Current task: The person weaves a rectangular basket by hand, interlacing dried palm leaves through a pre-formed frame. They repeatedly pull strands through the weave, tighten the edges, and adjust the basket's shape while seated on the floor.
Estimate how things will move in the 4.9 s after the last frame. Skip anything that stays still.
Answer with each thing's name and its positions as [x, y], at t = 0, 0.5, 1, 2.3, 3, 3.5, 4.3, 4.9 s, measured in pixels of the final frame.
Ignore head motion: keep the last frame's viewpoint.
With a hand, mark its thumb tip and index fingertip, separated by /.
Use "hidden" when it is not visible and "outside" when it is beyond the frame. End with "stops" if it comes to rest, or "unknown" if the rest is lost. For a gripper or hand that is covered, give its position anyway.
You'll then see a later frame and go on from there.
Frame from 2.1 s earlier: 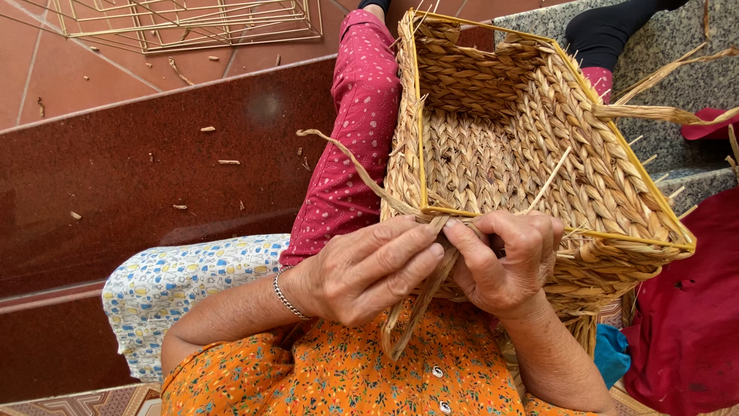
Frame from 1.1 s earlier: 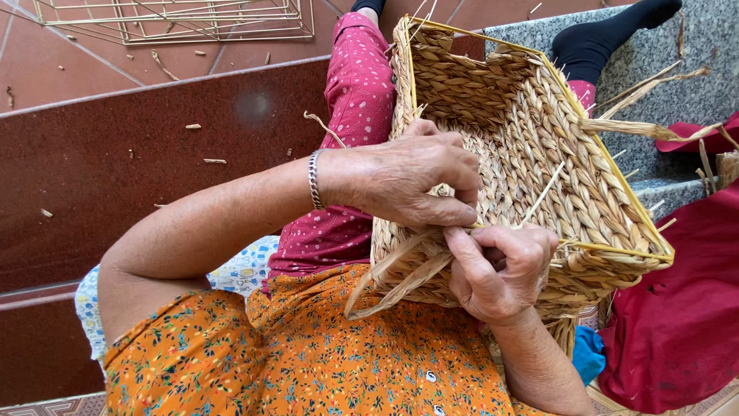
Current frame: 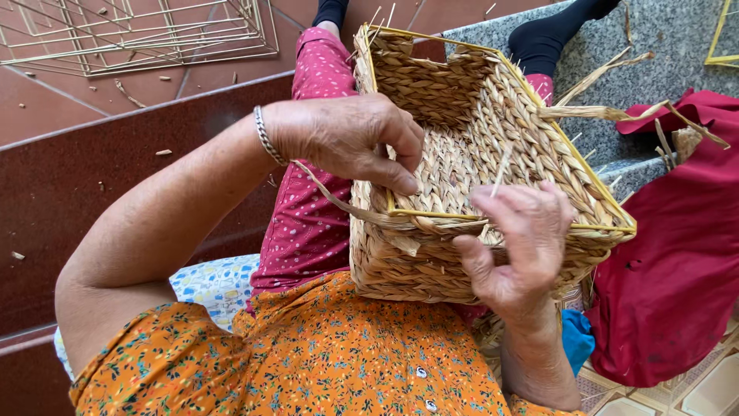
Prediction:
rectangular woven basket: [476, 168] [482, 168] [472, 177] [520, 184] [530, 181] [524, 179] [469, 150] [426, 122]
flat dried leaf strand: [421, 202] [413, 192] [414, 168] [524, 227] [544, 209] hidden hidden hidden
left hand: [417, 195]/[403, 184] [408, 181]/[380, 162] [385, 153]/[373, 137] [470, 214]/[485, 214] [478, 198]/[475, 183] [562, 234]/[531, 226] [307, 84]/[296, 50] [311, 89]/[268, 36]
right hand: [462, 235]/[486, 199] [440, 223]/[468, 217] [462, 215]/[478, 193] [690, 174]/[648, 197] [662, 161]/[650, 187] [622, 150]/[629, 181] [695, 148]/[646, 164] [605, 116]/[571, 104]

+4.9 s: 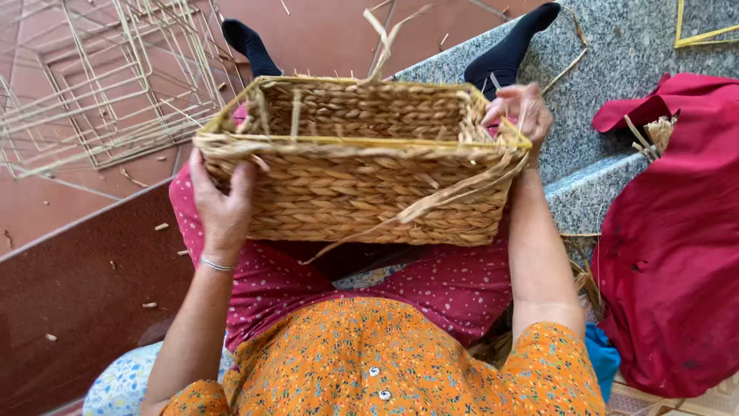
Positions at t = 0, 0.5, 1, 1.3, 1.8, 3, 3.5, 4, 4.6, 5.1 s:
rectangular woven basket: [364, 162] [372, 161] [367, 169] [369, 159] [356, 165] [360, 174] [351, 175] [350, 176] [352, 180] [356, 173]
thin tapered leaf strand: [398, 220] [398, 220] [398, 220] [485, 192] [446, 213] [449, 214] [443, 164] [458, 134] [415, 190] [414, 185]
left hand: [250, 169]/[206, 142] [255, 159]/[219, 122] [502, 142]/[486, 122] [463, 186]/[457, 182] [469, 158]/[469, 136] [394, 186]/[401, 173] [435, 194]/[442, 177] [442, 156]/[452, 141] [398, 170]/[389, 163] [374, 178]/[388, 160]
right hand: [537, 99]/[506, 99] [514, 104]/[507, 97] [521, 170]/[524, 150] [521, 155]/[526, 148] [503, 135]/[506, 123] [483, 134]/[492, 127] [478, 166]/[468, 145] [475, 143]/[477, 135] [449, 158]/[454, 153] [445, 138]/[459, 120]

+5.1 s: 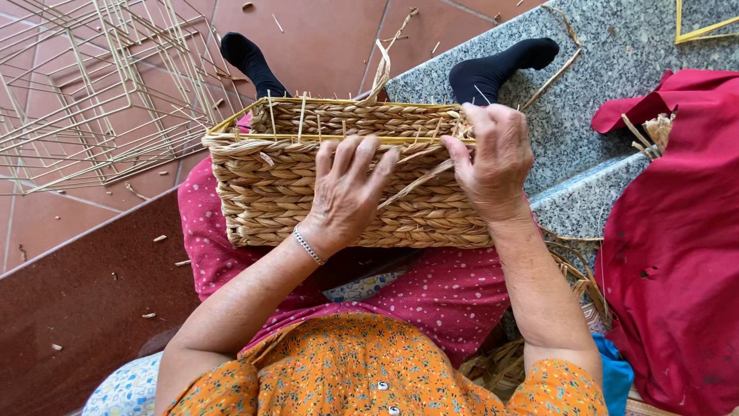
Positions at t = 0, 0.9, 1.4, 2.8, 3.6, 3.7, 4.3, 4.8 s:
rectangular woven basket: [358, 173] [351, 176] [358, 178] [357, 181] [363, 183] [371, 187] [362, 180] [370, 150]
thin tapered leaf strand: [416, 185] [375, 121] hidden [409, 138] [387, 189] [399, 186] [407, 174] [377, 158]
left hand: [376, 178]/[390, 160] [414, 146]/[420, 123] [406, 169]/[417, 152] [407, 146]/[410, 139] [385, 158]/[381, 141] [391, 164]/[386, 155] [389, 164]/[380, 160] [350, 110]/[359, 111]
right hand: [445, 137]/[458, 120] [447, 149]/[442, 137] [434, 148]/[429, 142] [427, 151]/[424, 141] [417, 164]/[416, 156] [417, 158]/[420, 154] [443, 159]/[451, 152] [390, 388]/[382, 392]

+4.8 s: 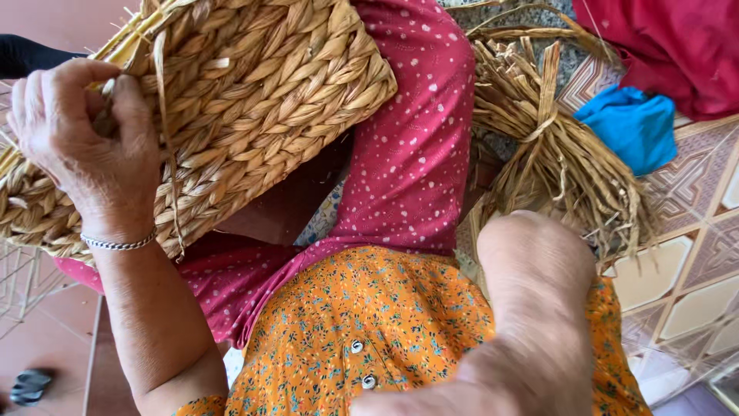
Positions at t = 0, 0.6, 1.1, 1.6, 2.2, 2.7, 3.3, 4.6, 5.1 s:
rectangular woven basket: [202, 121] [178, 108] [202, 115] stops
tied bundle of dried leaves: [552, 141] [552, 141] [524, 168] [544, 194] [545, 199] [541, 200] [538, 204] [558, 193] [558, 193]
long dried leaf strand: hidden hidden hidden hidden hidden hidden hidden [354, 166] [297, 197]
thick dried leaf strand: hidden hidden hidden hidden [445, 135] [418, 76] [472, 62] stops
left hand: [119, 107]/[124, 101] [81, 102]/[82, 98] [220, 119]/[222, 116] [481, 159]/[484, 130] [423, 121]/[424, 120] [341, 72]/[341, 41] [455, 159]/[436, 100] [267, 188]/[271, 155] [53, 193]/[84, 198]
right hand: [329, 379]/[318, 392] [392, 288]/[392, 283] [474, 147]/[498, 120] [490, 182]/[523, 156] [492, 190]/[529, 159] [506, 189]/[521, 159] [510, 182]/[515, 168] [376, 199]/[378, 186] [412, 194]/[415, 193]

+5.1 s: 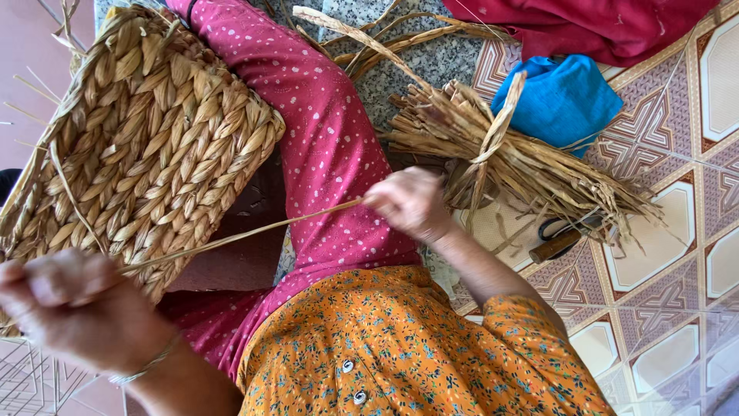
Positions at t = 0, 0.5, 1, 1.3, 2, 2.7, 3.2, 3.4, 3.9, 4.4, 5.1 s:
rectangular woven basket: [133, 162] [133, 162] [133, 162] [139, 235] [146, 233] [111, 260] [133, 248] [125, 252] [120, 252] [124, 246] [116, 247]
long dried leaf strand: [242, 235] [63, 407] [35, 361] [69, 333] [80, 337] [62, 368] [93, 348] [106, 357] [80, 381] [7, 361] [198, 315]
thin tapered leaf strand: [73, 202] [73, 202] [73, 202] [95, 229] hidden hidden outside outside outside outside outside
left hand: [15, 292]/[39, 289] outside [86, 271]/[47, 269] [107, 218]/[62, 213] [143, 210]/[106, 191] [106, 287]/[57, 273] [160, 260]/[122, 247] [179, 272]/[142, 253] [104, 308]/[64, 300] outside [167, 256]/[123, 231]
right hand: [368, 197]/[373, 195] [437, 149]/[447, 160] [154, 166]/[119, 156] [134, 185]/[120, 180] [121, 178]/[105, 180] [128, 218]/[82, 226] [111, 208]/[88, 213] [112, 211]/[87, 215] [137, 215]/[94, 223] [139, 215]/[108, 223] [144, 211]/[99, 218]

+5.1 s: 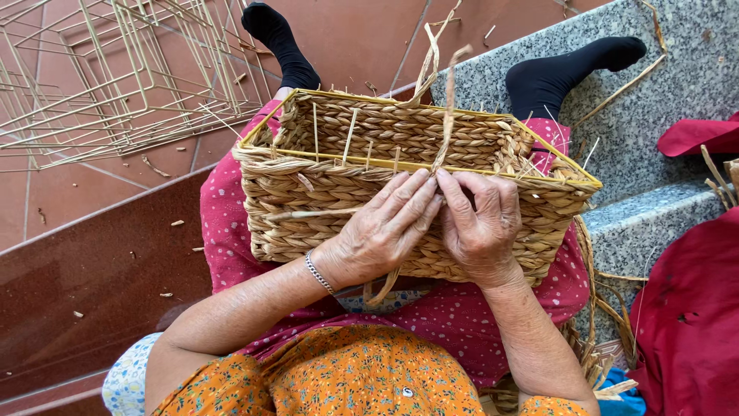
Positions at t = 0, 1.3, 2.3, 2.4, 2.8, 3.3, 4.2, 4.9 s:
rectangular woven basket: [413, 187] [409, 175] [398, 166] [398, 166] [413, 173] [419, 172] [433, 157] [461, 174]
long dried leaf strand: [387, 283] [375, 279] [356, 111] [376, 120] [409, 143] [399, 135] hidden hidden
left hand: [417, 227]/[437, 193] [437, 160]/[436, 164] [293, 48]/[301, 19] [377, 80]/[370, 69] [391, 140]/[388, 142] [375, 136]/[378, 141] [363, 129]/[361, 125] [461, 94]/[450, 83]
right hand: [448, 193]/[442, 170] [452, 195]/[440, 169] [553, 162]/[572, 145] [546, 160]/[559, 124] [481, 154]/[480, 141] [471, 145]/[486, 132] [436, 213]/[440, 208] [468, 128]/[470, 106]

